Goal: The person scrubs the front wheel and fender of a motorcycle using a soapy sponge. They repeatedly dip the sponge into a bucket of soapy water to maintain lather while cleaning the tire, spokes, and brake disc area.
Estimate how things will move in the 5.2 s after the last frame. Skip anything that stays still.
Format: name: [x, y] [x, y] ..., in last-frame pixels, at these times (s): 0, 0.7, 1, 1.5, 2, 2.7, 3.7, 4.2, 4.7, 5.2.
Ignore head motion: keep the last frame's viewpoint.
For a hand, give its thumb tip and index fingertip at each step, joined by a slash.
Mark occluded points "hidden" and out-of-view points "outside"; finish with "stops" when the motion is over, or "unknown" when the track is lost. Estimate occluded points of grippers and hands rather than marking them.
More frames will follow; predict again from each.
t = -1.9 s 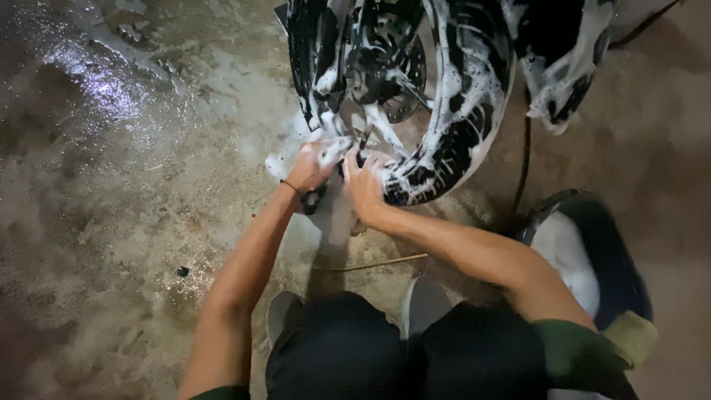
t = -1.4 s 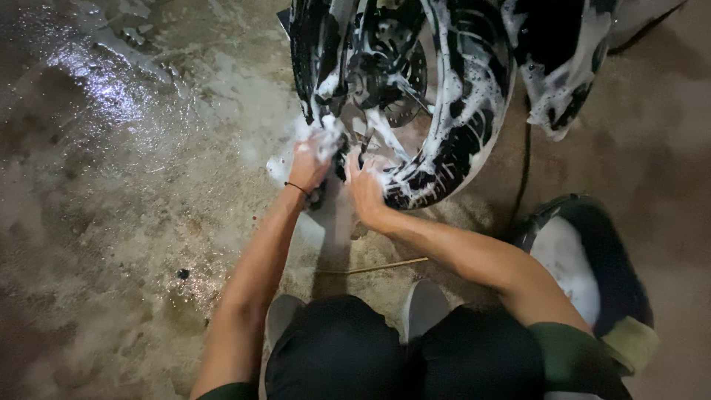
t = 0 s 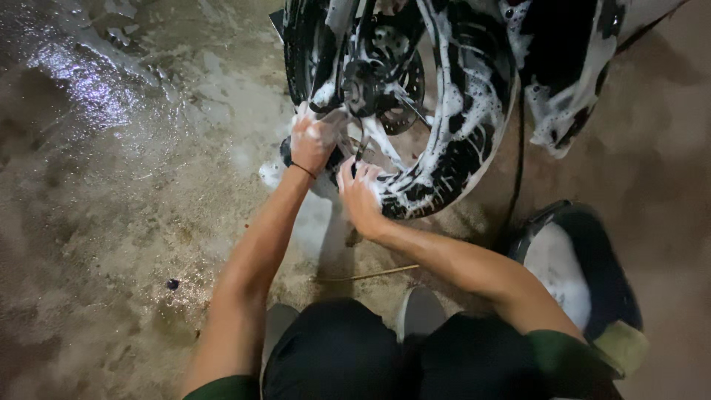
dark soapy sponge: [311, 142] [333, 162] [354, 130] [359, 119] [365, 89] [351, 135] [328, 139] [330, 161] [355, 85] [406, 87]
left hand: [338, 128]/[344, 119] [336, 150]/[344, 137] [370, 115]/[367, 95] [369, 113]/[375, 98] [376, 76]/[377, 72] [383, 139]/[389, 125] [323, 107]/[312, 96] [331, 141]/[324, 125] [320, 145]/[328, 127] [355, 135]/[352, 125]
right hand: [354, 186]/[351, 162] [356, 194]/[353, 171] [351, 191]/[350, 171] [352, 194]/[350, 172] [350, 198]/[343, 177] [346, 191]/[345, 168] [356, 189]/[353, 164] [347, 185]/[356, 165] [360, 136]/[340, 71] [357, 90]/[360, 81]

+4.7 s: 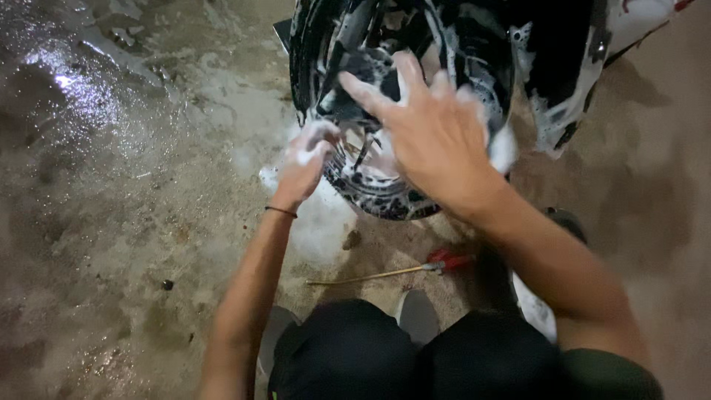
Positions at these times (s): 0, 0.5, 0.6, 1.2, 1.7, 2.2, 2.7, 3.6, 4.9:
dark soapy sponge: [372, 89] [417, 92] [424, 107] [420, 89] [418, 87] [419, 104] [415, 101] [385, 156] [360, 183]
left hand: [327, 146]/[335, 128] [359, 138]/[355, 128] [359, 136]/[354, 123] [367, 145]/[352, 120] [368, 144]/[345, 109] [362, 147]/[340, 112] [360, 150]/[338, 113] [338, 179]/[330, 130] [347, 192]/[332, 153]
right hand: [374, 139]/[358, 74] [365, 94]/[368, 85] [368, 102]/[370, 90] [365, 89]/[369, 83] [361, 90]/[365, 81] [356, 107]/[357, 94] [353, 108]/[356, 96] [342, 167]/[331, 144] [356, 206]/[350, 197]

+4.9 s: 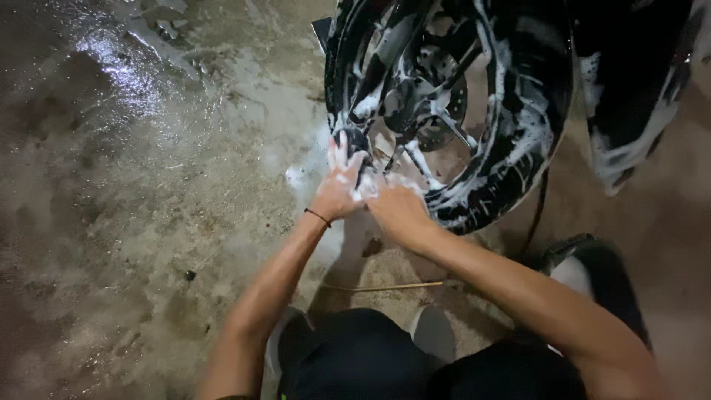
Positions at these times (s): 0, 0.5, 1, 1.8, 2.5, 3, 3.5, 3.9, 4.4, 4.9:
dark soapy sponge: [383, 183] [401, 190] [352, 198] [555, 179] [558, 268] [544, 219] [544, 219] [544, 219] hidden hidden
left hand: [372, 191]/[360, 152] [344, 133]/[343, 104] [356, 222]/[363, 187] [683, 356]/outside [593, 311]/[652, 287] [583, 261]/[592, 250] [603, 196]/[602, 187] [614, 138]/[613, 130] [582, 128]/[583, 121] [597, 109]/[615, 89]
right hand: [380, 206]/[375, 197] [390, 215]/[388, 211] [391, 216]/[382, 203] [707, 311]/outside [617, 299]/[664, 283] [587, 276]/[599, 266] [611, 226]/[612, 219] [627, 167]/[631, 159] [595, 146]/[600, 137] [613, 114]/[620, 104]

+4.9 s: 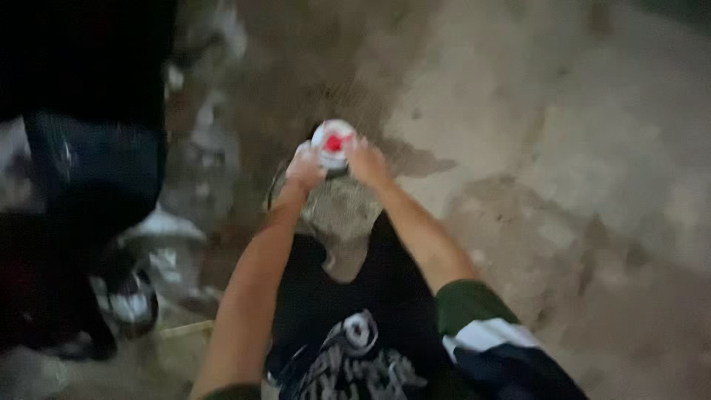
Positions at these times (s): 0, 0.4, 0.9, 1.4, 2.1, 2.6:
white pump sprayer with red handle: [334, 146] [311, 163] [291, 175] [254, 166] [246, 199] [281, 201]
left hand: [323, 175]/[319, 147] [318, 160]/[315, 139] [304, 165]/[302, 156] [287, 153]/[287, 145] [274, 177]/[269, 174] [299, 185]/[303, 179]
right hand: [347, 166]/[345, 153] [324, 158]/[314, 139] [303, 172]/[305, 164] [285, 159]/[294, 145] [278, 177]/[291, 164] [295, 187]/[305, 169]

